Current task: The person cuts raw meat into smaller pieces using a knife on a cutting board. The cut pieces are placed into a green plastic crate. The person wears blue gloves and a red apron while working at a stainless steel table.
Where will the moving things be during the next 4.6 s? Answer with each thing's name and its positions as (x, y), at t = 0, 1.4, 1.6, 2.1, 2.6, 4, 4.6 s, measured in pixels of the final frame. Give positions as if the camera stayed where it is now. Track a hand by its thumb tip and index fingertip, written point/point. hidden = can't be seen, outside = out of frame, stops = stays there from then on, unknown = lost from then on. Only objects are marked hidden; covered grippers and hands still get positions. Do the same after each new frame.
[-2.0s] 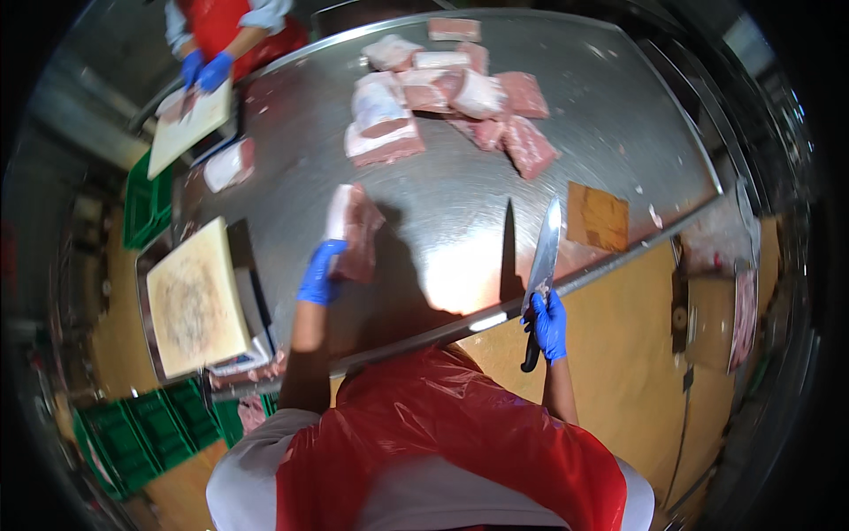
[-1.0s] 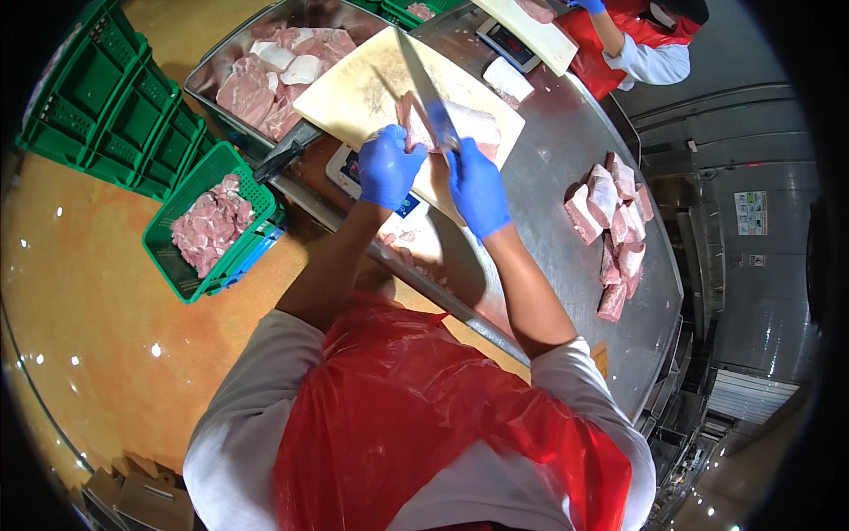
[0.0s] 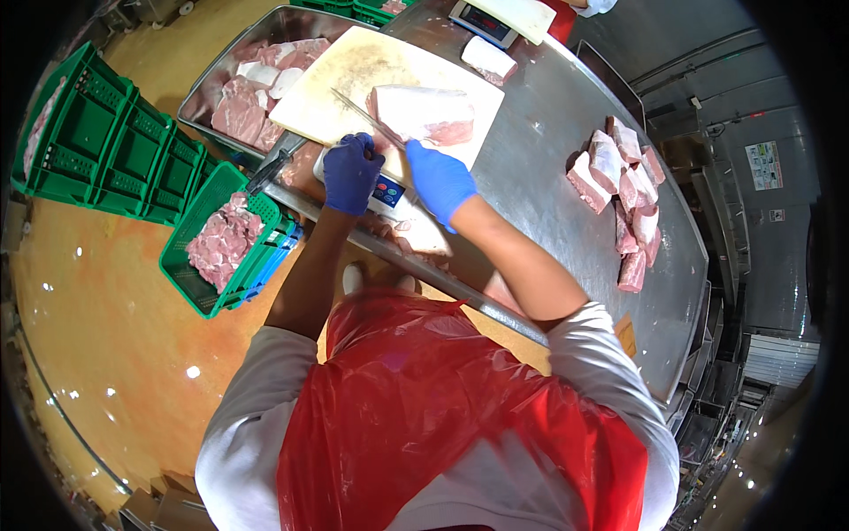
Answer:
large black-handled knife: (390, 135) (382, 103) (462, 168) (413, 112) (494, 164) (459, 142) (409, 108)
fat-capped pork chunk: (422, 114) (405, 106) (404, 110) (404, 106) (407, 108) (400, 105) (378, 133)
left hand: (380, 153)/(371, 154) (380, 141)/(375, 143) (360, 153)/(353, 157) (387, 153)/(384, 140) (374, 178)/(364, 168) (420, 74)/(416, 51) (372, 168)/(364, 167)
right hand: (418, 164)/(418, 155) (407, 135)/(417, 131) (491, 193)/(497, 183) (440, 146)/(448, 141) (535, 176)/(530, 168) (453, 153)/(443, 156) (423, 137)/(430, 135)

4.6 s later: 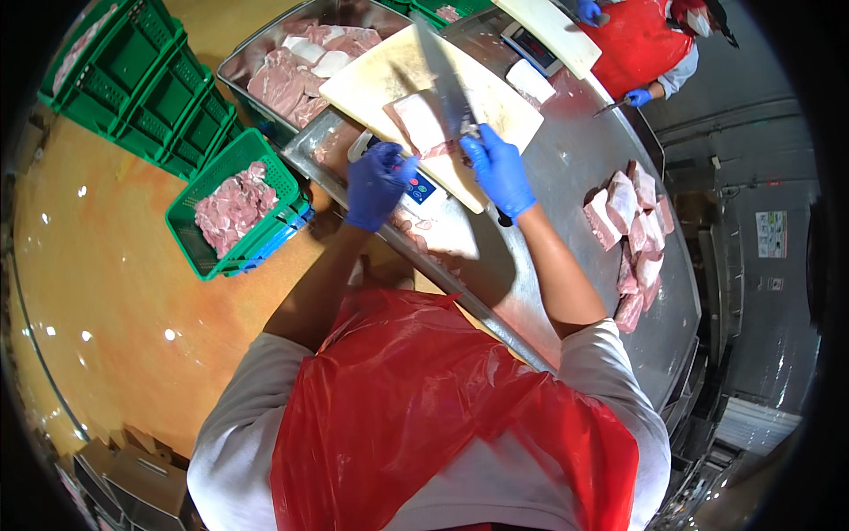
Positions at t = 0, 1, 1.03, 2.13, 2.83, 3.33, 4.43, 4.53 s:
large black-handled knife: (458, 109) (432, 122) (420, 119) (435, 144) (488, 195) (529, 165) (529, 105) (554, 176)
fat-capped pork chunk: (423, 126) (436, 116) (439, 117) (453, 121) stops
left hand: (410, 158)/(401, 156) (414, 145)/(413, 157) (414, 146)/(413, 157) (345, 151)/(347, 141) (430, 174)/(426, 167) (212, 239)/(204, 224) (261, 223)/(260, 214) (283, 234)/(284, 227)
right hand: (466, 138)/(471, 139) (455, 153)/(463, 149) (446, 151)/(454, 145) (462, 174)/(468, 167) (504, 211)/(508, 206) (521, 175)/(511, 169) (518, 126)/(512, 121) (543, 192)/(539, 192)

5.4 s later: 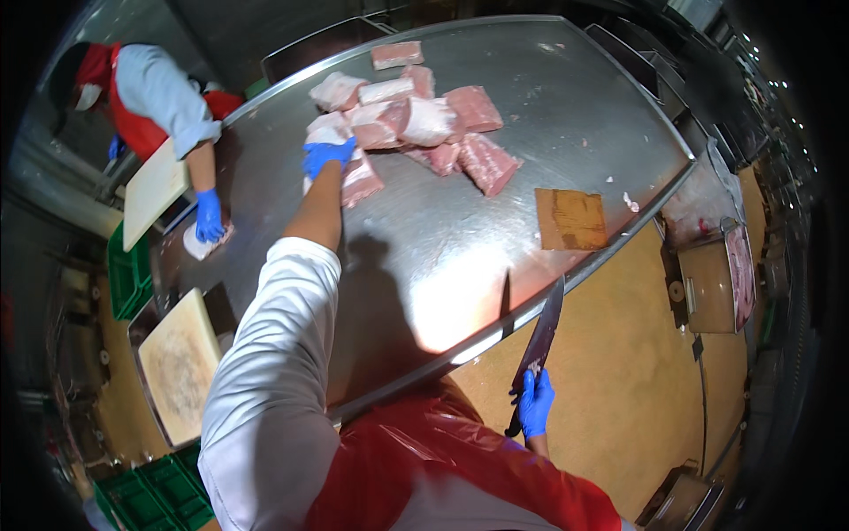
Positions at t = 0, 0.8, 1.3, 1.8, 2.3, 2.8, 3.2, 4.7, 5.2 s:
large black-handled knife: (539, 348) (493, 294) (233, 406) (207, 434) (219, 442) (275, 399) (243, 395) (177, 441) (271, 432)
fat-capped pork chunk: (329, 137) (193, 352) (187, 436) (191, 423) (195, 419) (199, 409) (198, 414) (189, 425) (190, 432)
thin strip of pork trimming: hidden hidden hidden hidden (222, 448) (229, 493) hidden hidden hidden
left hand: (352, 147)/(316, 144) (208, 375)/(187, 322) (215, 451)/(191, 448) (219, 447)/(220, 449) (219, 455)/(222, 450) (231, 502)/(230, 500) (174, 428)/(162, 420) (208, 445)/(203, 448) (216, 468)/(211, 467)
right hand: (528, 372)/(525, 375) (500, 316)/(498, 319) (253, 426)/(255, 413) (231, 435)/(226, 425) (245, 444)/(240, 438) (299, 403)/(288, 391) (268, 416)/(276, 408) (210, 453)/(205, 444) (294, 439)/(288, 429)

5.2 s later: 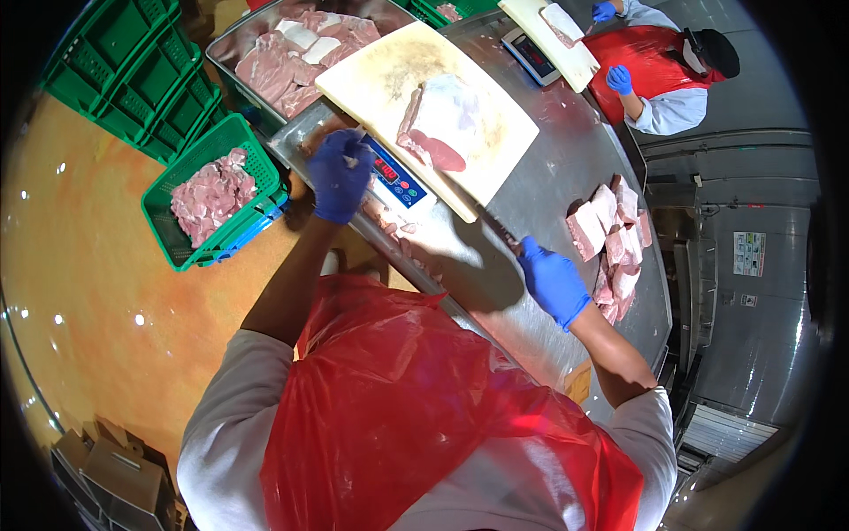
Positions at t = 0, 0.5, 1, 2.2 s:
large black-handled knife: (494, 226) (415, 141) (548, 219) (504, 236)
fat-capped pork chunk: (439, 121) (447, 122) (490, 133) (490, 133)
left hand: (374, 147)/(369, 138) (402, 152)/(395, 155) (270, 133)/(264, 123) (392, 172)/(391, 158)
right hand: (519, 256)/(521, 248) (446, 176)/(448, 167) (528, 241)/(528, 241) (519, 266)/(523, 261)

